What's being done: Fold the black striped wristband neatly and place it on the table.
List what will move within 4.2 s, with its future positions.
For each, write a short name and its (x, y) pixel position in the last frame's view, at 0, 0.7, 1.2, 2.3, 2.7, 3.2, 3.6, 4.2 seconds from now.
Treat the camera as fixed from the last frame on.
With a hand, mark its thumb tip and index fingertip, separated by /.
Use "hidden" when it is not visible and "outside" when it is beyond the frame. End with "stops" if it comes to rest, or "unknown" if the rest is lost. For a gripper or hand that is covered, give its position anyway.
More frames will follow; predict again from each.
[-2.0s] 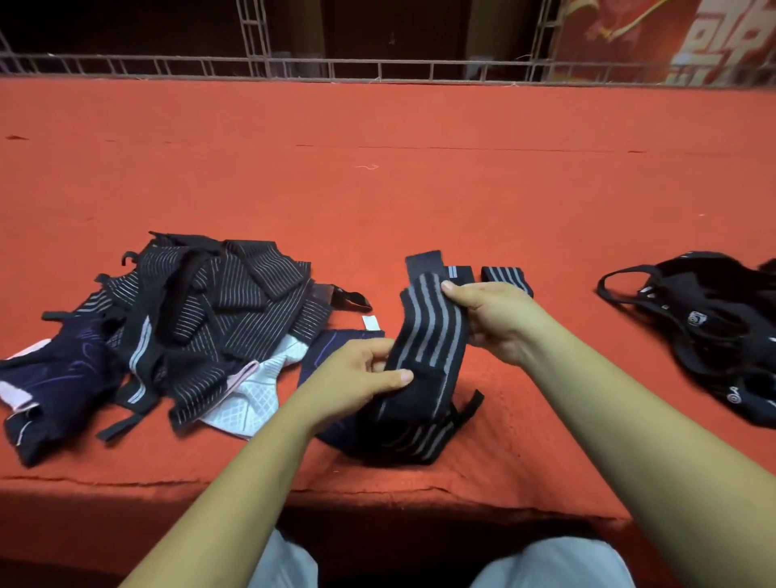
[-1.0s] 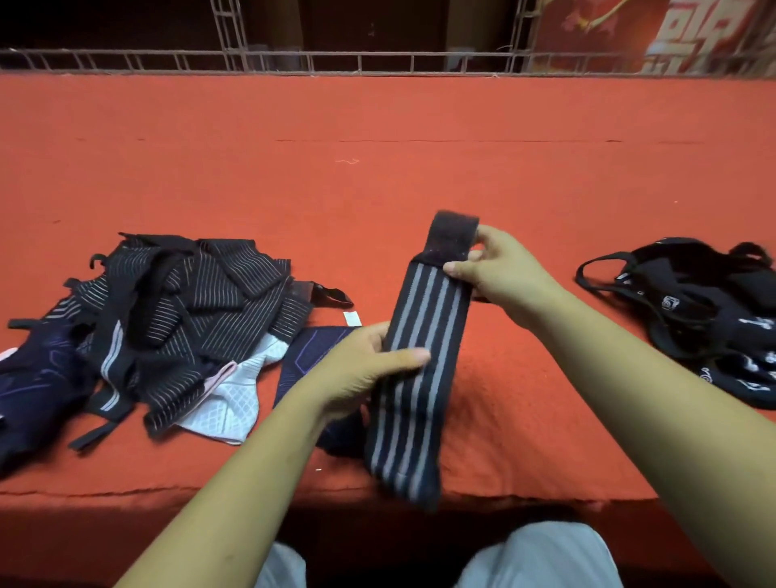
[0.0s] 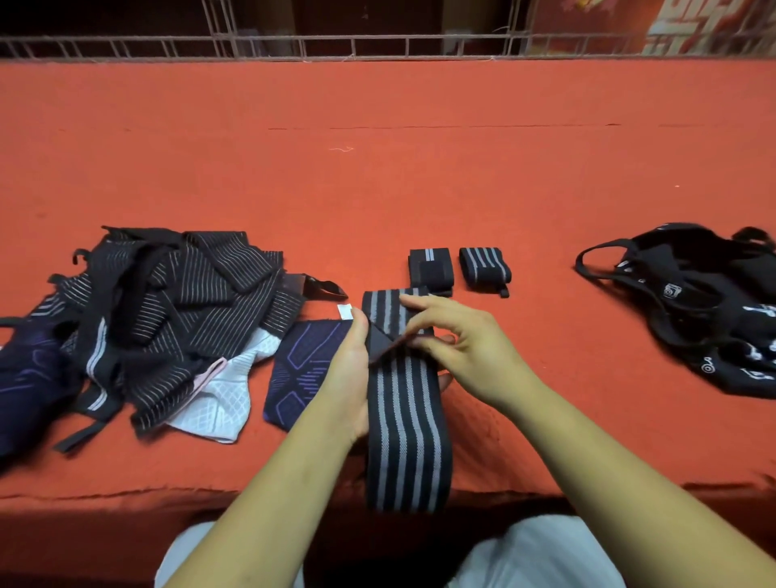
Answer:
black wristband with wide grey stripes: (406, 394) (404, 401) (417, 377) (421, 393) (432, 363) (407, 356) (402, 363) (420, 293)
left hand: (360, 300)/(424, 318) (410, 354)/(429, 346) (420, 377)/(433, 394) (420, 362)/(422, 335) (418, 353)/(448, 367) (371, 344)/(396, 334) (374, 312)/(397, 329) (405, 282)/(406, 281)
right hand: (416, 342)/(406, 337) (430, 348)/(404, 346) (430, 291)/(436, 270) (419, 337)/(425, 328) (439, 311)/(443, 287) (438, 375)/(429, 357) (416, 400)/(430, 398) (431, 306)/(454, 305)

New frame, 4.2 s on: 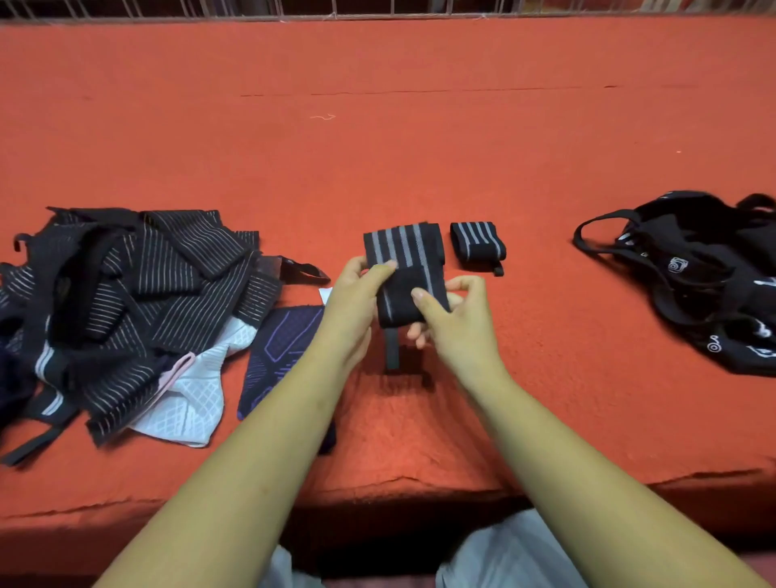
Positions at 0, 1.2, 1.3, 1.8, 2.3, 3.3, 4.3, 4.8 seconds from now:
black wristband with wide grey stripes: (407, 274) (419, 236) stops
black wristband with thin stripes: hidden hidden hidden (200, 248) (200, 248) (231, 269) (261, 274) (272, 348)
left hand: (389, 264)/(390, 262) (343, 236)/(347, 231) (299, 238)/(306, 234) (200, 320)/(184, 287) (194, 312)/(175, 284) (224, 328)/(221, 300) (220, 307)/(228, 312) (230, 292)/(258, 305)
right hand: (418, 290)/(444, 288) (428, 238)/(426, 227) (381, 247)/(385, 236) (262, 286)/(280, 289) (261, 272)/(274, 276) (229, 287)/(267, 267) (285, 263)/(294, 273) (282, 363)/(315, 355)

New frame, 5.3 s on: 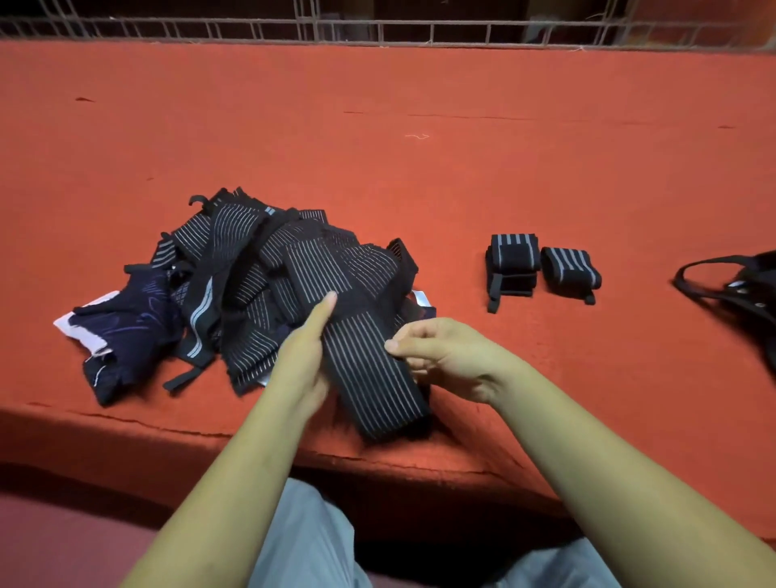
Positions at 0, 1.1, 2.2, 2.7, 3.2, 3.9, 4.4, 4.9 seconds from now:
black wristband with thin stripes: (361, 352) (409, 385) (468, 409) (496, 402) (489, 401) (479, 446) (477, 442) (478, 449)
left hand: (345, 301)/(357, 308) (353, 322)/(355, 314) (453, 296)/(475, 328) (499, 378)/(507, 365) (482, 369)/(496, 364) (459, 361)/(481, 361) (454, 359)/(472, 362) (450, 362)/(468, 362)
right hand: (387, 348)/(397, 355) (399, 340)/(409, 347) (462, 336)/(464, 342) (520, 275)/(513, 272) (541, 265)/(541, 261) (502, 396)/(494, 387) (506, 409)/(494, 403) (510, 417)/(504, 416)

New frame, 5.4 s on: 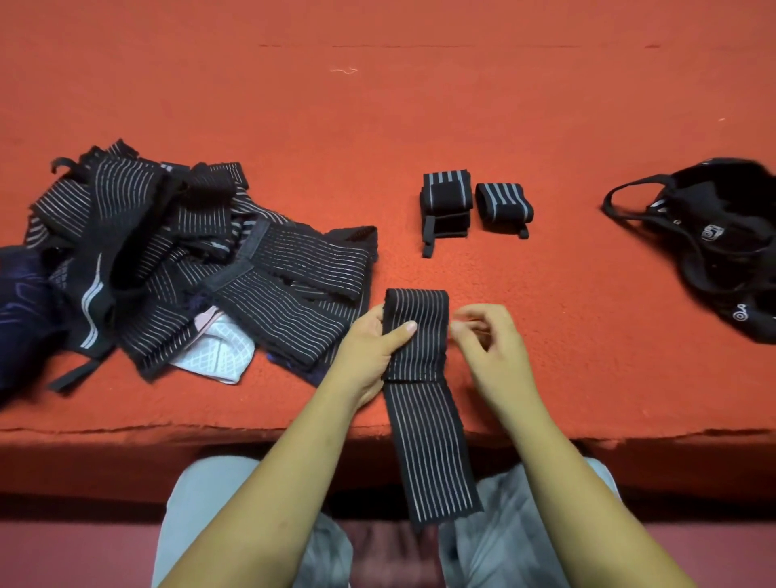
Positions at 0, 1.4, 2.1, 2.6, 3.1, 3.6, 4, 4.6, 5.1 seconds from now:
black wristband with thin stripes: (422, 388) (422, 329) (435, 323) (468, 260) (481, 239) (521, 172) (500, 190) (505, 201) (505, 201)
left hand: (417, 328)/(421, 311) (410, 299)/(420, 296) (427, 280)/(435, 260) (449, 248)/(453, 243) (461, 231)/(466, 225) (502, 172)/(501, 167) (483, 180)/(474, 160) (484, 161)/(483, 159) (316, 233)/(320, 232)
right hand: (451, 325)/(449, 319) (447, 379)/(445, 371) (440, 324)/(436, 310) (473, 282)/(476, 273) (486, 298)/(482, 265) (532, 204)/(551, 190) (513, 207)/(533, 205) (540, 212)/(545, 210) (393, 273)/(400, 264)

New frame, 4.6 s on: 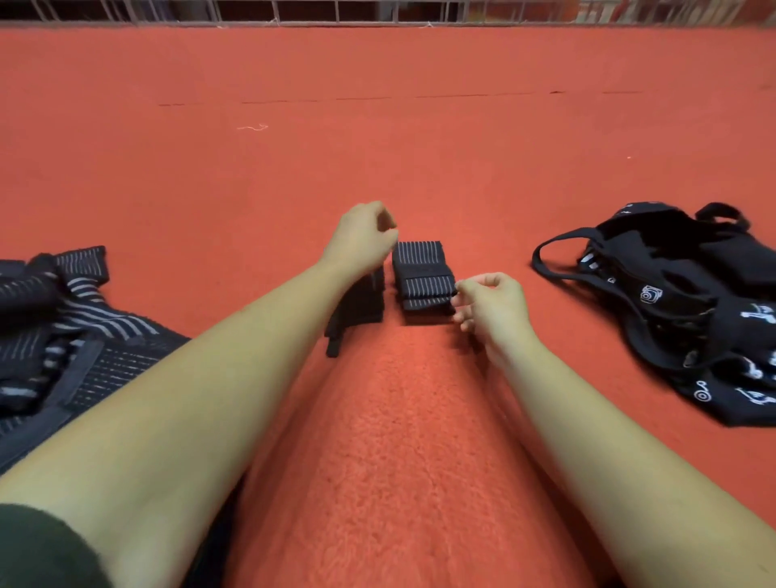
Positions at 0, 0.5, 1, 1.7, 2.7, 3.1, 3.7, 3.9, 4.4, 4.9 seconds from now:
black wristband with thin stripes: hidden hidden (170, 446) (182, 467) (183, 498) (217, 461) (254, 465) (225, 462) (237, 524) (300, 392)
long black wrap with thin stripes: (121, 370) (121, 370) (129, 400) (179, 415) (177, 482) (237, 559) outside outside outside outside
left hand: (388, 232)/(388, 229) (141, 371)/(150, 369) (116, 491)/(103, 439) (65, 406)/(94, 424) (89, 426)/(64, 454) (152, 466)/(151, 477) (237, 510)/(193, 582) (172, 478)/(167, 513) (214, 498)/(192, 547) (228, 461)/(235, 433)
right hand: (461, 288)/(466, 286) (263, 414)/(267, 405) (191, 398)/(193, 413) (246, 463)/(235, 442) (217, 439)/(235, 439) (282, 522)/(293, 512) outside outside (312, 558)/(312, 422) (345, 412)/(326, 410)

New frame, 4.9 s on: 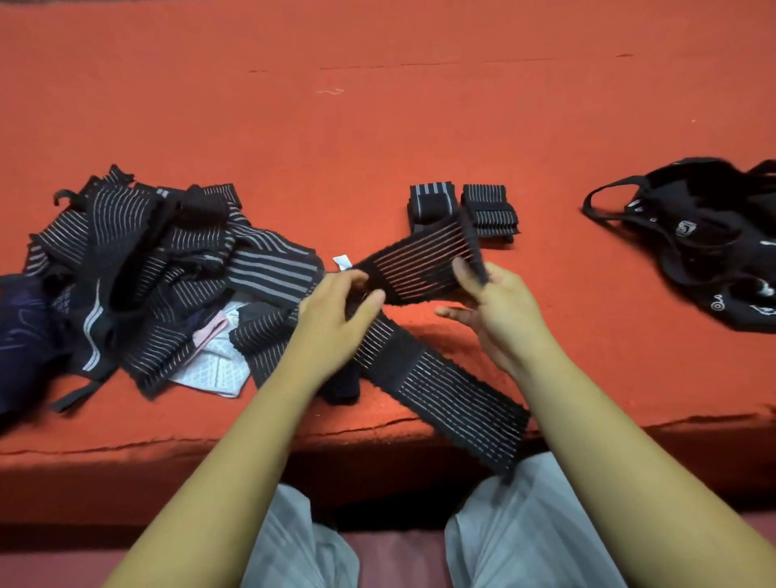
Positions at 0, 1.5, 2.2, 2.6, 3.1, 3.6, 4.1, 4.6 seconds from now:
black wristband with thin stripes: (412, 264) (463, 236) (345, 345) (417, 326) (395, 360) (387, 377) (404, 400) (390, 400)
left hand: (376, 292)/(371, 285) (443, 275)/(439, 259) (407, 276)/(410, 252) (422, 329)/(457, 310) (396, 330)/(441, 348) (342, 293)/(418, 311) (350, 292)/(425, 321) (393, 310)/(438, 341)
right hand: (451, 266)/(439, 264) (475, 185)/(465, 182) (448, 234)/(465, 207) (412, 198)/(426, 192) (441, 209)/(439, 197) (416, 308)/(409, 294) (397, 384)/(395, 383) (414, 329)/(413, 322)

